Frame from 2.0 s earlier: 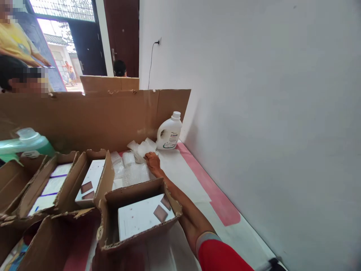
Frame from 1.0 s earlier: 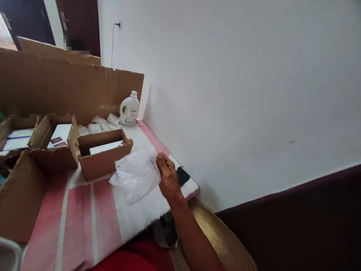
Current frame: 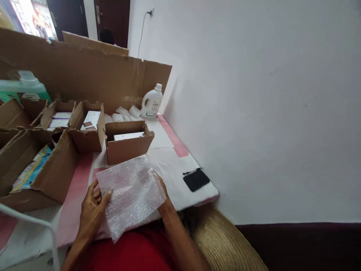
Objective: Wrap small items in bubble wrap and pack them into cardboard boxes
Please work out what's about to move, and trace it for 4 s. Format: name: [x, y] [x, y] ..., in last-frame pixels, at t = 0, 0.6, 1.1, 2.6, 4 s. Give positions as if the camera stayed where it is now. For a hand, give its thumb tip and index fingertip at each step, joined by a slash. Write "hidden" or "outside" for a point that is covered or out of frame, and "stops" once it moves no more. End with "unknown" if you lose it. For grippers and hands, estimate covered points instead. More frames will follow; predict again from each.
clear bubble wrap sheet: [130, 194] [122, 203] [122, 204] [124, 189] [141, 200]
left hand: [110, 189]/[97, 180] [117, 209]/[118, 190] [103, 240]/[112, 214] [110, 200]/[108, 185] [130, 223]/[134, 213]
right hand: [156, 174]/[152, 175] [123, 200]/[126, 180] [145, 229]/[141, 200] [143, 186]/[147, 193] [148, 216]/[140, 210]

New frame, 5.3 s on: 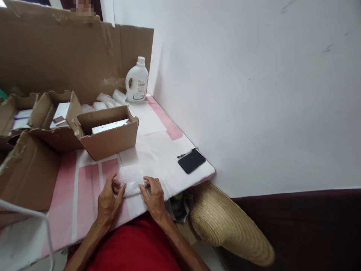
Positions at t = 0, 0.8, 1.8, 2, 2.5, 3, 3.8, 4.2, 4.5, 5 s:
clear bubble wrap sheet: [131, 182] [132, 182] [131, 130] [103, 108] [100, 121] [102, 123] [115, 132] [155, 109] [189, 111] [193, 115]
cardboard box with white carton: [108, 134] [108, 134] [108, 134] [108, 134] [108, 134] [108, 134] [117, 139] [155, 118] [186, 120] [192, 123]
left hand: [124, 185]/[117, 174] [132, 194]/[137, 176] [114, 183]/[116, 173] [114, 185]/[118, 179] [106, 178]/[110, 175] [87, 158]/[79, 150] [102, 162]/[90, 150] [145, 123]/[138, 115] [176, 115]/[171, 110] [183, 119]/[172, 114]
right hand: [142, 184]/[142, 179] [130, 193]/[133, 171] [136, 136]/[133, 136] [113, 116]/[108, 115] [99, 124]/[96, 117] [130, 107]/[129, 106] [139, 142]/[142, 133] [170, 131]/[179, 122] [190, 134]/[202, 130] [193, 139]/[199, 137]

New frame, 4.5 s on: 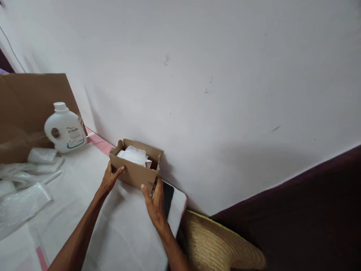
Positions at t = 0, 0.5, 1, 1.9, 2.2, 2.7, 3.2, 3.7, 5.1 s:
clear bubble wrap sheet: [134, 154] [142, 154] stops
cardboard box with white carton: [135, 166] [143, 165] stops
cardboard box with white carton: outside outside outside outside [6, 238] outside stops
long clear bubble wrap sheet: [23, 209] [23, 209] [23, 209] [76, 180] [81, 211] outside hidden hidden outside
left hand: [122, 165]/[117, 157] [133, 164]/[120, 159] [64, 213]/[60, 198] outside outside unknown
right hand: [144, 185]/[155, 171] [150, 188]/[156, 177] [112, 211]/[117, 198] [82, 173]/[85, 179] [86, 209]/[92, 200] outside unknown

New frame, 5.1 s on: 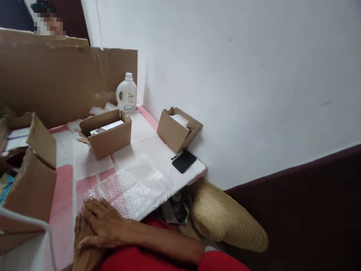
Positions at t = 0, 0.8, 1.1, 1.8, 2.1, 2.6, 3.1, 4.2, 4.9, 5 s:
long clear bubble wrap sheet: [127, 191] [122, 202] [121, 212] [119, 197] [117, 194] [116, 195] [115, 197] [121, 193] [136, 184] [136, 182]
left hand: [103, 227]/[103, 205] [102, 246]/[97, 216] [80, 255]/[88, 228] [80, 226]/[79, 225] [82, 221]/[78, 222] [83, 218]/[74, 206] [115, 222]/[117, 203] [80, 223]/[73, 223] [122, 195]/[116, 202] [130, 191]/[127, 196]
right hand: [77, 247]/[80, 210] [154, 209]/[149, 175] [165, 208]/[155, 190] [160, 185]/[159, 186] [157, 179]/[160, 186] [151, 175]/[160, 183] [149, 177]/[151, 175] [112, 222]/[107, 208] [115, 222]/[108, 214] [118, 220]/[108, 217]

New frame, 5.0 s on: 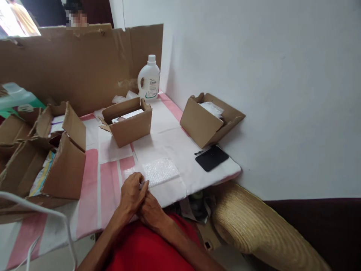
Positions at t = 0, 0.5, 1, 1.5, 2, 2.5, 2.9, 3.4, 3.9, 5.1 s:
cardboard box with white carton: [127, 122] [127, 122] [127, 122] [127, 122] [127, 122] [127, 122] [127, 122] [127, 122] [127, 122] [137, 120]
long clear bubble wrap sheet: [152, 173] [151, 173] [149, 173] [155, 170] [160, 167] [162, 169] [160, 170] [160, 176] [133, 122] [135, 113]
left hand: [146, 182]/[142, 186] [149, 185]/[147, 182] [130, 183]/[124, 178] [144, 176]/[138, 169] [151, 185]/[154, 172] [157, 193]/[164, 180] [156, 193]/[163, 181] [161, 169]/[154, 163] [125, 116]/[125, 115] [123, 129]/[122, 126]
right hand: [134, 206]/[125, 201] [140, 211]/[136, 212] [149, 192]/[145, 184] [147, 182]/[144, 182] [155, 180]/[154, 177] [175, 182]/[173, 174] [156, 184]/[161, 167] [170, 179]/[168, 166] [144, 116]/[142, 112] [159, 113]/[154, 114]

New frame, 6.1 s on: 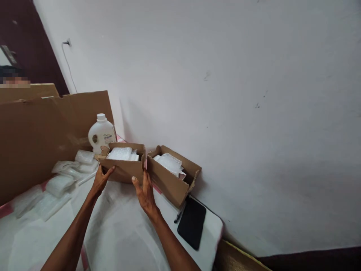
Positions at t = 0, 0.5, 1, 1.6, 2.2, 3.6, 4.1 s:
cardboard box with white carton: [123, 163] [130, 159] [140, 150] [146, 152] stops
long clear bubble wrap sheet: [121, 154] [129, 150] [140, 145] [144, 145] stops
left hand: [115, 165]/[109, 161] [132, 168]/[116, 164] [141, 163]/[133, 159] [130, 212]/[126, 203] outside unknown
right hand: [135, 180]/[144, 167] [170, 173]/[166, 165] [170, 174]/[168, 175] [150, 204]/[149, 197] outside [77, 181]/[76, 175] [83, 159]/[86, 164]

